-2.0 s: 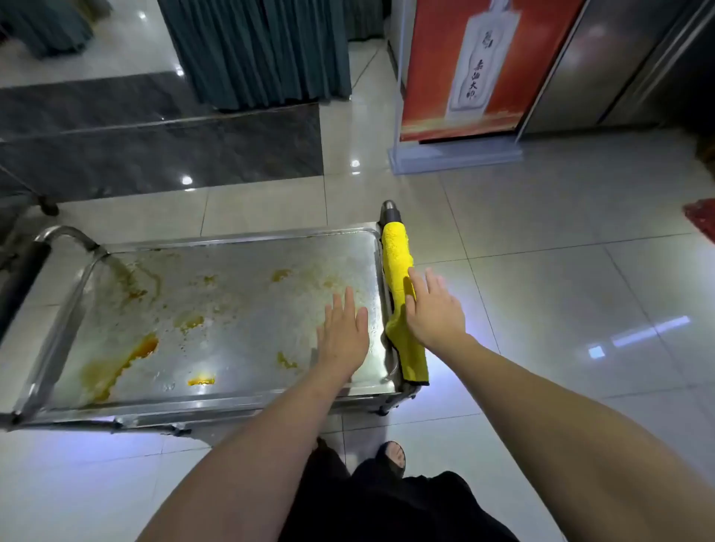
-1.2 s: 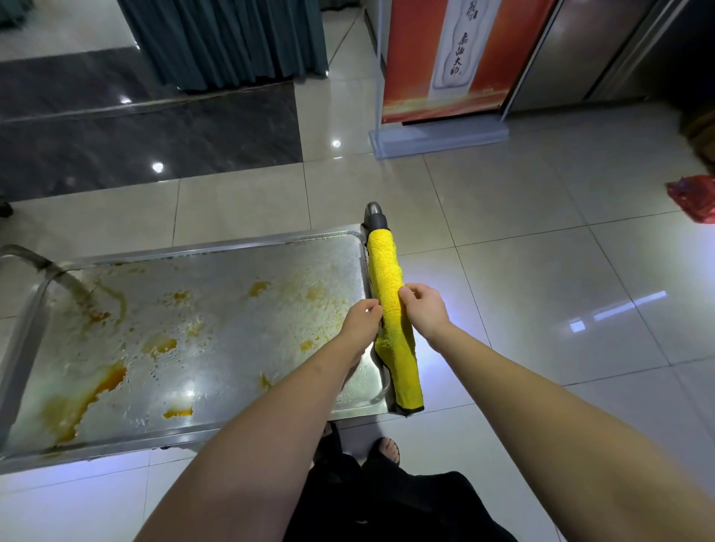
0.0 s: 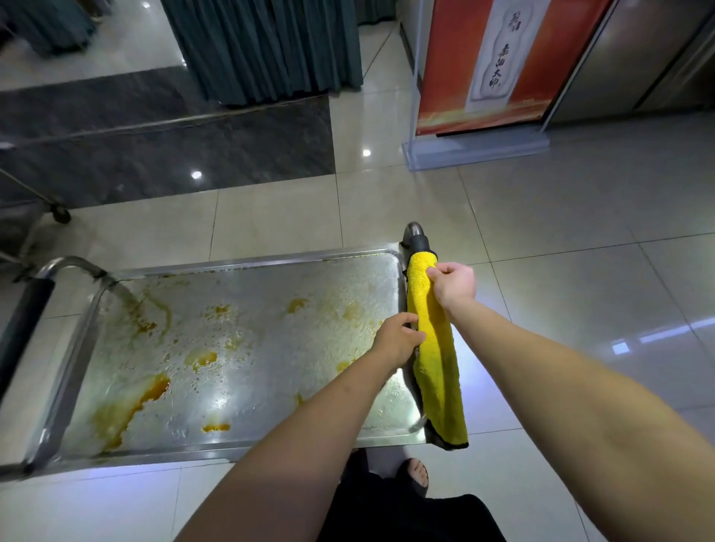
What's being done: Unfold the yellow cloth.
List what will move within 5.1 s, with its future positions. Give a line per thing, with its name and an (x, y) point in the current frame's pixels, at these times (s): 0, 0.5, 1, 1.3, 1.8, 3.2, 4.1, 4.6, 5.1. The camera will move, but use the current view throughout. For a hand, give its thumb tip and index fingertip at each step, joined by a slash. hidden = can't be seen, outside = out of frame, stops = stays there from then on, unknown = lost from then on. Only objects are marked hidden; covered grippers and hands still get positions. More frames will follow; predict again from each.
yellow cloth with black trim: (436, 349) (438, 343) (437, 309) (428, 279) (402, 259) (331, 203) (255, 288) (240, 278) (245, 270)
left hand: (422, 336)/(418, 321) (413, 325)/(417, 317) (403, 249)/(395, 242) (399, 246)/(399, 244) (365, 170)/(362, 173) outside/(272, 7) (104, 171)/(111, 180) (139, 233)/(121, 184) (136, 236)/(130, 219)
right hand: (429, 270)/(431, 270) (438, 268)/(436, 266) (440, 226)/(436, 225) (434, 194)/(430, 193) (438, 171)/(433, 167) (372, 260)/(361, 270) (347, 208)/(340, 221) (332, 218)/(323, 177) (345, 180)/(343, 175)

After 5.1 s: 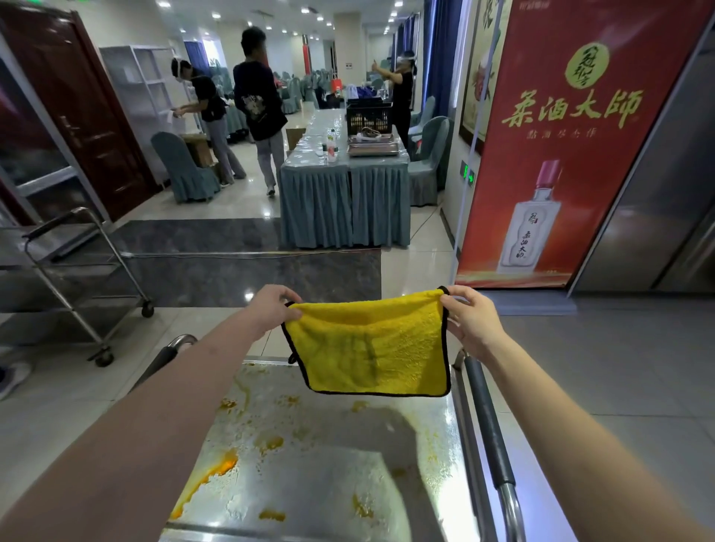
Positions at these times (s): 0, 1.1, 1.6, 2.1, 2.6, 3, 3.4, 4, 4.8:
yellow cloth with black trim: (370, 345) (376, 310) (377, 313) (382, 350) (377, 351) (372, 347) (364, 339) (368, 326) (387, 336)
left hand: (302, 315)/(302, 304) (301, 282)/(306, 276) (307, 277)/(303, 283) (337, 298)/(331, 302) (371, 305)/(373, 309) (381, 316)/(373, 307) (360, 302)/(365, 296) (352, 287)/(361, 279) (345, 305)/(355, 296)
right hand: (441, 298)/(440, 295) (436, 288)/(438, 270) (443, 280)/(449, 286) (429, 304)/(436, 311) (384, 305)/(388, 312) (381, 305)/(374, 308) (393, 301)/(380, 301) (399, 316)/(392, 312) (410, 286)/(414, 279)

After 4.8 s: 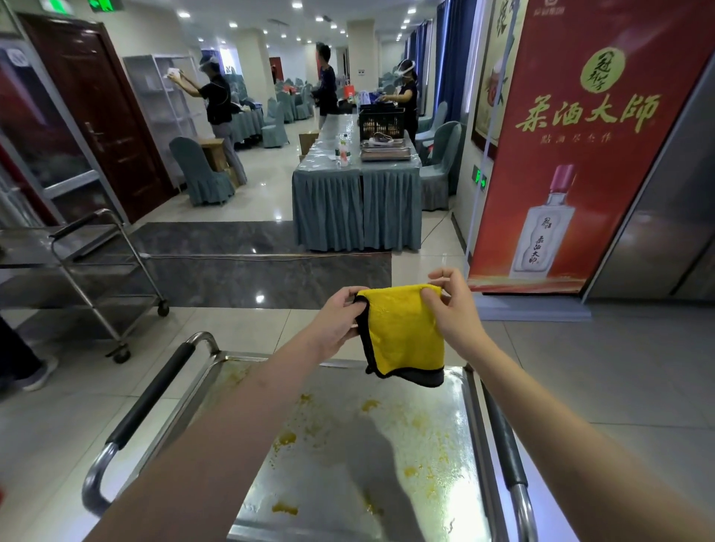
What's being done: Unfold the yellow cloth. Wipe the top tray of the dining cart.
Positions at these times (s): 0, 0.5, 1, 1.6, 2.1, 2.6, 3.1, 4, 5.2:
yellow cloth with black trim: (402, 333) (414, 347) (410, 374) (418, 440) (430, 506) (431, 515) (438, 511) (440, 512) (453, 505)
left hand: (361, 302)/(371, 294) (386, 332)/(384, 322) (388, 349)/(382, 347) (395, 414)/(393, 409) (404, 478)/(396, 481) (405, 480)/(395, 475) (405, 510)/(411, 487) outside/(375, 537) outside/(366, 541)
right hand: (425, 285)/(429, 278) (429, 302)/(438, 293) (435, 346)/(434, 350) (441, 410)/(440, 411) (446, 466)/(452, 480) (452, 479)/(465, 476) (455, 501)/(461, 477) (414, 517)/(420, 489) (425, 496)/(437, 473)

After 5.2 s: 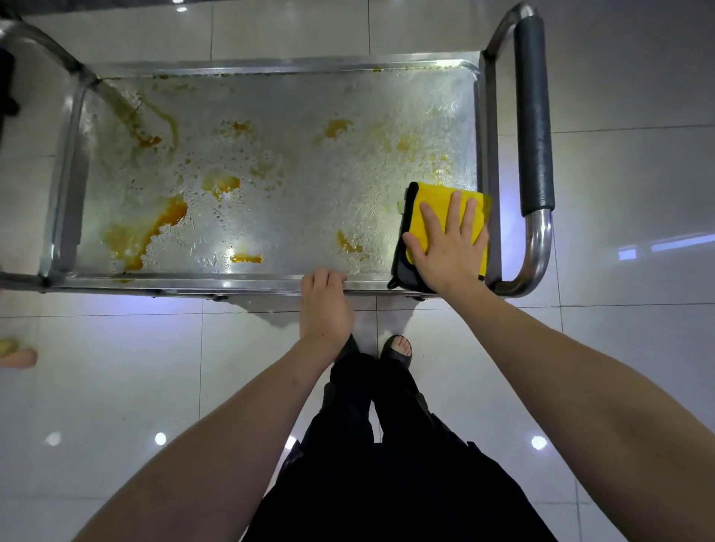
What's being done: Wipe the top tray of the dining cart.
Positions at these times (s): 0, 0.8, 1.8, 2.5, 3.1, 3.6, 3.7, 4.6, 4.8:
yellow cloth with black trim: (442, 237) (407, 244) (387, 244) (420, 239) (356, 234) (393, 239) (394, 238) (328, 234) (329, 233)
left hand: (336, 303)/(342, 279) (341, 307)/(342, 286) (294, 305)/(302, 285) (291, 306)/(304, 283) (294, 308)/(303, 283) (277, 302)/(296, 280) (268, 301)/(283, 280) (265, 317)/(277, 284) (266, 318)/(277, 283)
right hand: (410, 231)/(427, 205) (378, 240)/(386, 213) (354, 242)/(364, 210) (394, 234)/(404, 205) (326, 232)/(331, 201) (369, 237)/(376, 208) (368, 236)/(375, 206) (298, 235)/(304, 204) (300, 233)/(306, 202)

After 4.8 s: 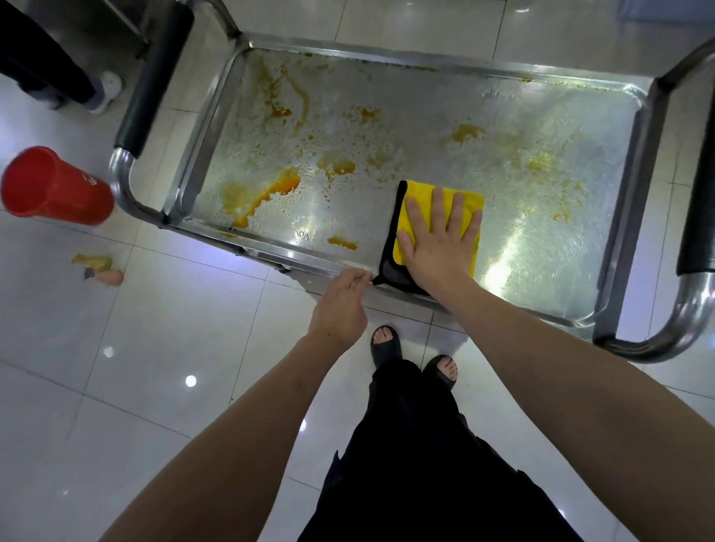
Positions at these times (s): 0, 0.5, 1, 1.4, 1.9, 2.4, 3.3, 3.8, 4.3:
yellow cloth with black trim: (432, 237) (433, 236) (430, 236) (384, 232) (367, 229) (392, 235) (338, 216) stops
left hand: (349, 304)/(367, 273) (331, 278)/(340, 255) (287, 280)/(300, 261) (281, 292)/(295, 271) (275, 292)/(295, 267) (266, 282)/(286, 258) (267, 285)/(285, 256) (227, 247)/(238, 219) (239, 228)/(234, 233)
right hand: (405, 230)/(417, 200) (406, 229)/(417, 200) (403, 229)/(416, 200) (356, 227)/(369, 198) (341, 225)/(352, 196) (365, 231)/(378, 201) (308, 214)/(319, 185) stops

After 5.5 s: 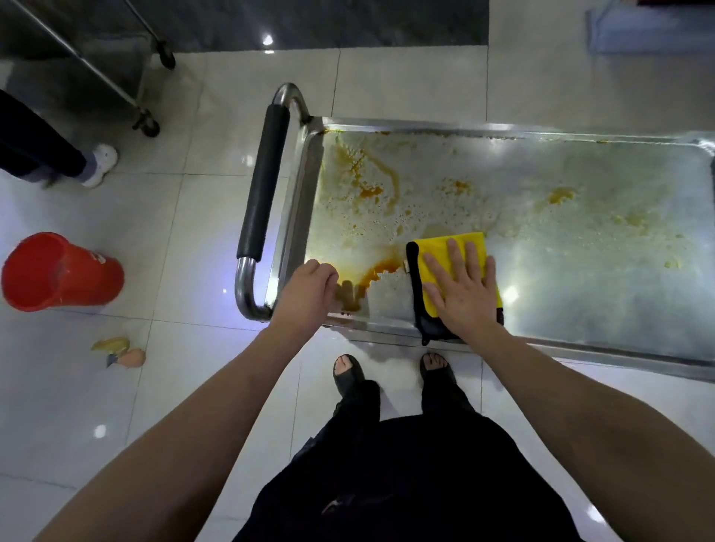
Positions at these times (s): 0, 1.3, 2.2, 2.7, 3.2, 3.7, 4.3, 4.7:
yellow cloth with black trim: (454, 286) (425, 285) (409, 282) (356, 277) (358, 281) (327, 281) (345, 287) (313, 293)
left hand: (330, 275)/(332, 284) (261, 234)/(287, 226) (258, 233)/(282, 229) (258, 234)/(280, 227) (255, 238)/(280, 231) (258, 242)/(280, 230) stops
right hand: (430, 283)/(435, 252) (396, 273)/(401, 247) (386, 278)/(393, 246) (332, 274)/(337, 244) (335, 276)/(340, 247) (297, 284)/(299, 253) (322, 284)/(325, 257) (287, 291)/(290, 262)

